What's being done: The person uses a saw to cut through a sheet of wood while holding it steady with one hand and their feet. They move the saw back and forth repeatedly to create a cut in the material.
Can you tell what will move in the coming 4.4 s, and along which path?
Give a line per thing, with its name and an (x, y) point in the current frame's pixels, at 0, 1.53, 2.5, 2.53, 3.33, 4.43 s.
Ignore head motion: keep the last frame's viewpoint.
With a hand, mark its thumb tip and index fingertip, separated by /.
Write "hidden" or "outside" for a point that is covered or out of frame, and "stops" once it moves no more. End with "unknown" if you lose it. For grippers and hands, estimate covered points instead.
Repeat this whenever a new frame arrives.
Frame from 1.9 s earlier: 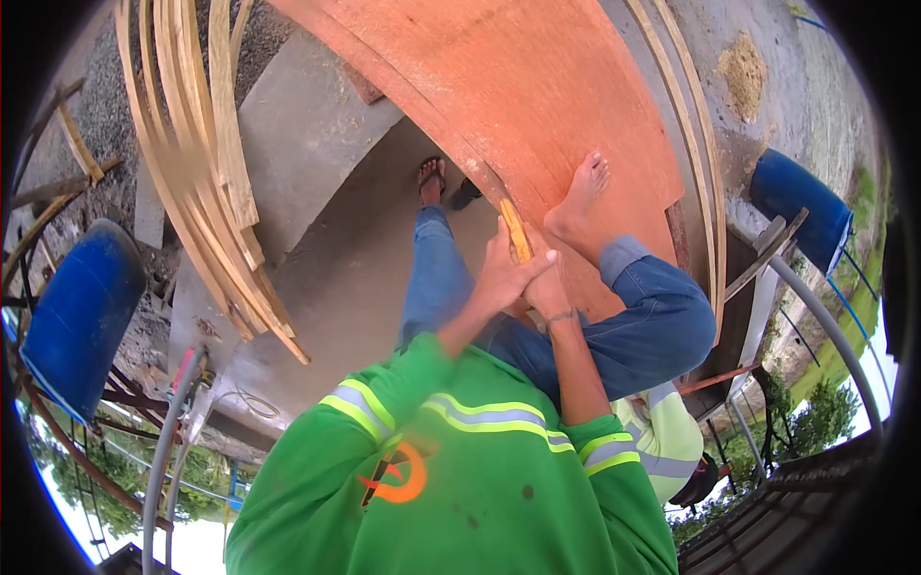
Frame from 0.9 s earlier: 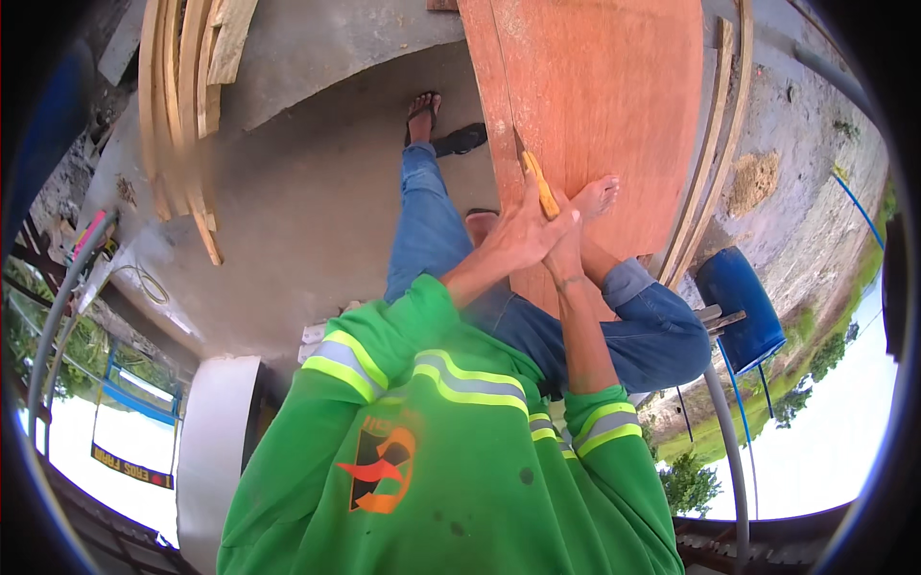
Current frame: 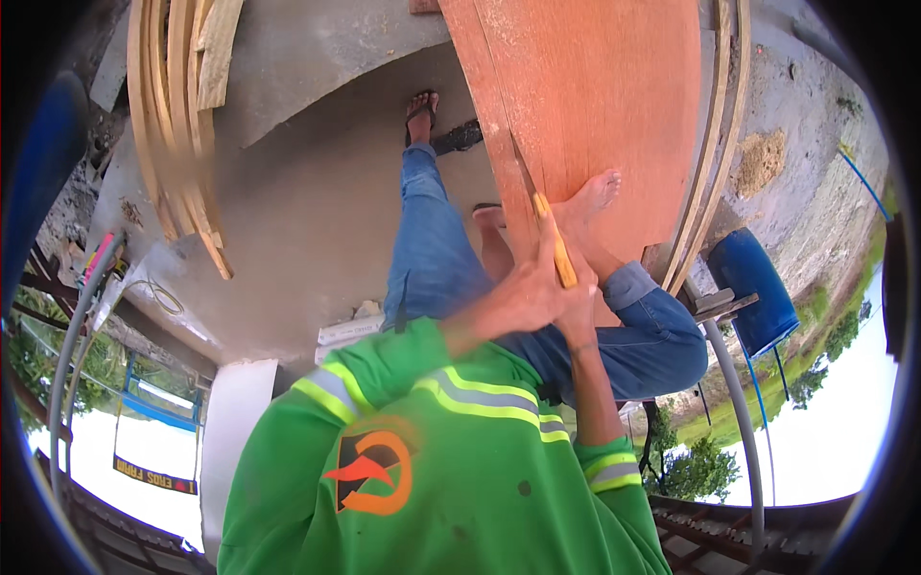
hand saw with yellow handle: (543, 208) (550, 225) (540, 159) (536, 167) (549, 186) (554, 260)
left hand: (592, 292)/(540, 214) (588, 287)/(554, 225) (584, 319)/(582, 294) (583, 321)/(581, 297) (570, 239)/(565, 225) (581, 309)/(580, 289)
right hand: (547, 265)/(557, 237) (549, 282)/(565, 249) (537, 236)/(550, 225) (535, 239)/(548, 228) (536, 244)/(548, 233) (548, 310)/(565, 287)

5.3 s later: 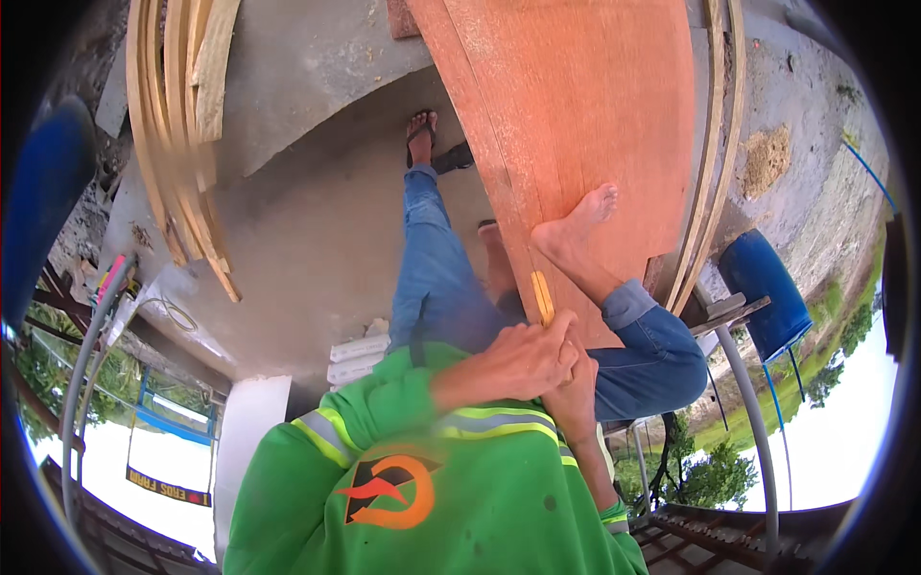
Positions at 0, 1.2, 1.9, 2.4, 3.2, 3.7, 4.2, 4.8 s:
hand saw with yellow handle: (540, 286) (529, 192) (548, 297) (544, 245) (553, 309) (546, 280) (533, 223) (529, 225)
left hand: (565, 337)/(567, 309) (556, 245)/(548, 247) (572, 336)/(571, 316) (571, 281)/(567, 271) (583, 349)/(581, 330) (573, 315)/(569, 296) (563, 275)/(561, 263) (562, 271)/(560, 257)
right hand: (536, 340)/(554, 311) (530, 251)/(539, 246) (540, 346)/(557, 316) (541, 294)/(553, 282) (547, 358)/(563, 331) (541, 324)/(553, 310) (536, 280)/(544, 270) (534, 282)/(543, 269)

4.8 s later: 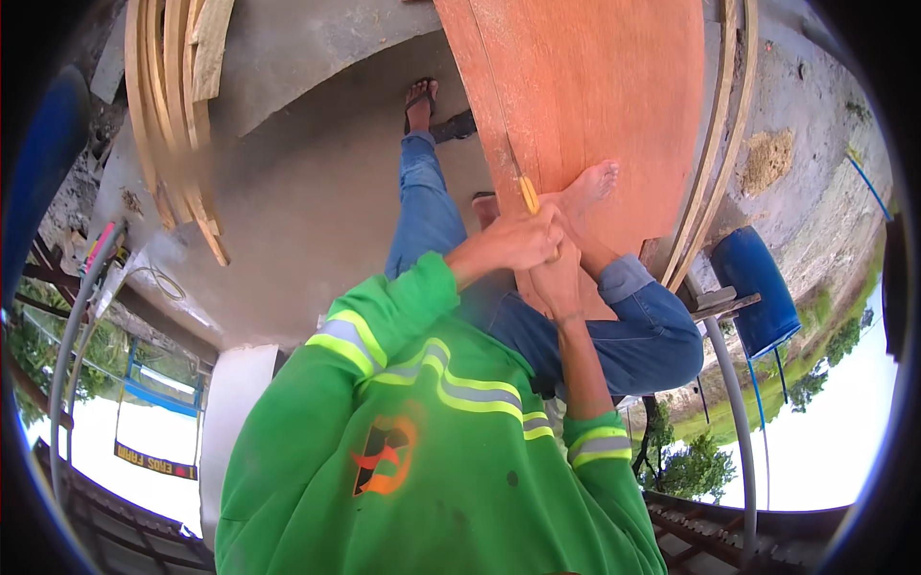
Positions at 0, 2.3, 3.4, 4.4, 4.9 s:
hand saw with yellow handle: (527, 193) (541, 250) (544, 232) (528, 165) (532, 180)
left hand: (559, 241)/(557, 227) (565, 296)/(562, 282) (566, 268)/(564, 256) (550, 205)/(551, 197) (559, 237)/(560, 228)
right hand: (530, 251)/(539, 238) (533, 308)/(550, 283) (538, 283)/(549, 264) (526, 225)/(537, 211) (534, 236)/(541, 222)

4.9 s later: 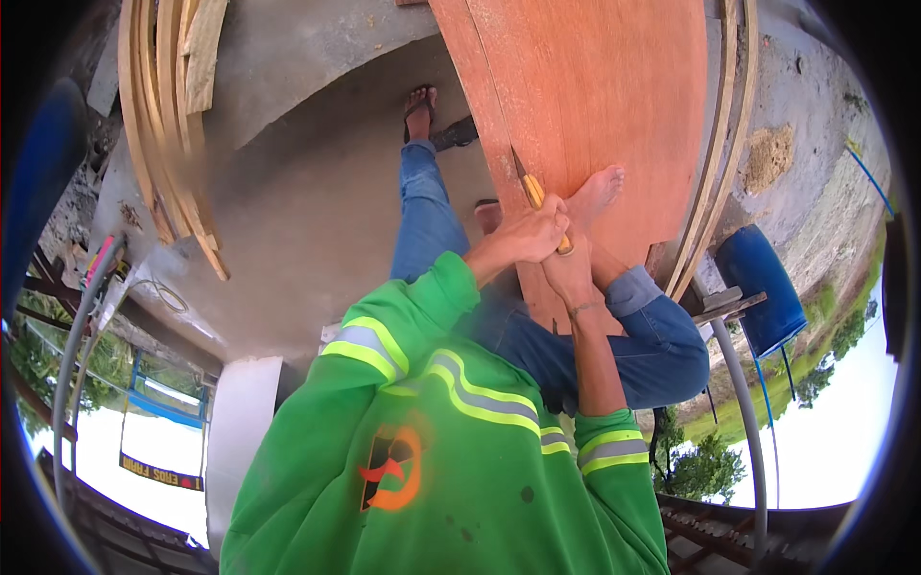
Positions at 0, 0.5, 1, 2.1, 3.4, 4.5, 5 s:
hand saw with yellow handle: (531, 188) (529, 203) (543, 249) (528, 207) (495, 196) (549, 275) (556, 279)
left hand: (562, 245)/(562, 236) (559, 244)/(557, 233) (571, 301)/(570, 291) (545, 232)/(542, 215) (491, 198)/(518, 188) (493, 167)/(490, 162) (483, 44)/outside
right hand: (536, 246)/(543, 231) (535, 266)/(543, 251) (547, 304)/(559, 276) (522, 254)/(534, 236) (553, 436)/(586, 413) (536, 323)/(564, 290) (537, 329)/(562, 306)

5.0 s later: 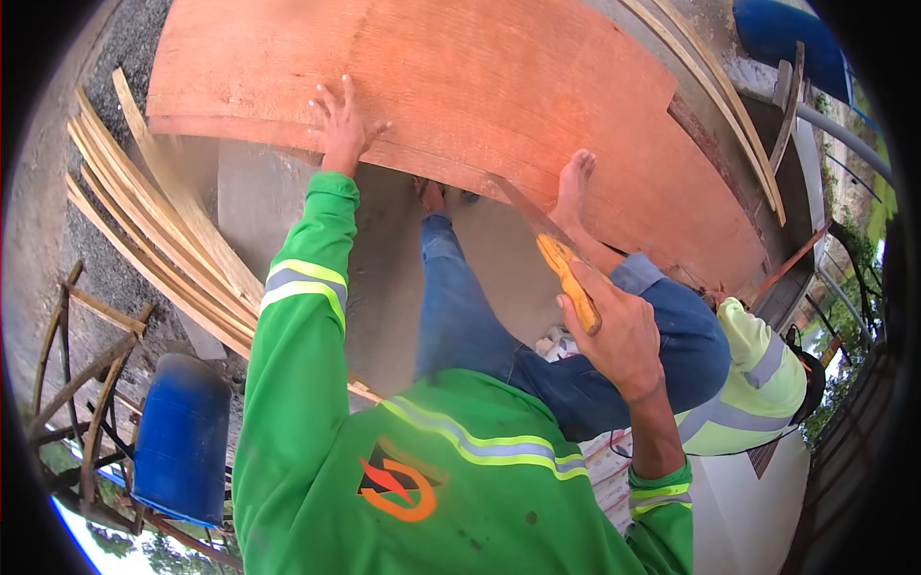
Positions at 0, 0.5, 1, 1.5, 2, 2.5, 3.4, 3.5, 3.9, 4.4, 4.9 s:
hand saw with yellow handle: (550, 247) (530, 227) (532, 216) (553, 226) (572, 240) (593, 252) (608, 270) (602, 266) (601, 265) (623, 273) (620, 278)
left hand: (393, 125)/(350, 78) (417, 127)/(361, 74) (391, 128)/(333, 152) (381, 117)/(361, 141) (382, 119)/(361, 144) (384, 121)/(359, 152) stops
right hand: (565, 298)/(577, 263) (547, 269)/(555, 237) (549, 246)/(553, 213) (578, 257)/(578, 222) (598, 276)/(596, 245) (616, 284)/(610, 254) (641, 316)/(634, 280) (624, 295)/(617, 261) (625, 303)/(618, 267) (643, 314)/(637, 276) (646, 310)/(639, 280)

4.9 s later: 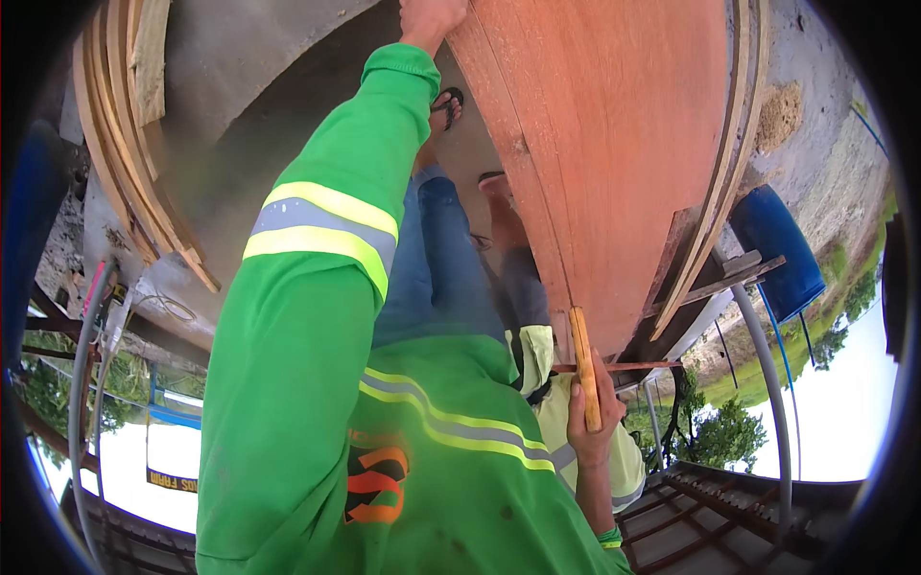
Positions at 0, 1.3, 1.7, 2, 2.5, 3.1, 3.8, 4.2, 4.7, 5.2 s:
hand saw with yellow handle: (577, 323) (562, 240) (548, 195) (569, 261) (567, 244) (556, 151) (584, 319) (549, 198) (550, 215) (545, 187)
right hand: (583, 369)/(594, 338) (564, 285)/(580, 253) (559, 243)/(575, 213) (576, 315)/(590, 280) (575, 293)/(589, 263) (554, 196)/(569, 173) (582, 363)/(599, 328) (556, 247)/(571, 216) (558, 266)/(572, 237) (553, 239)/(568, 211)

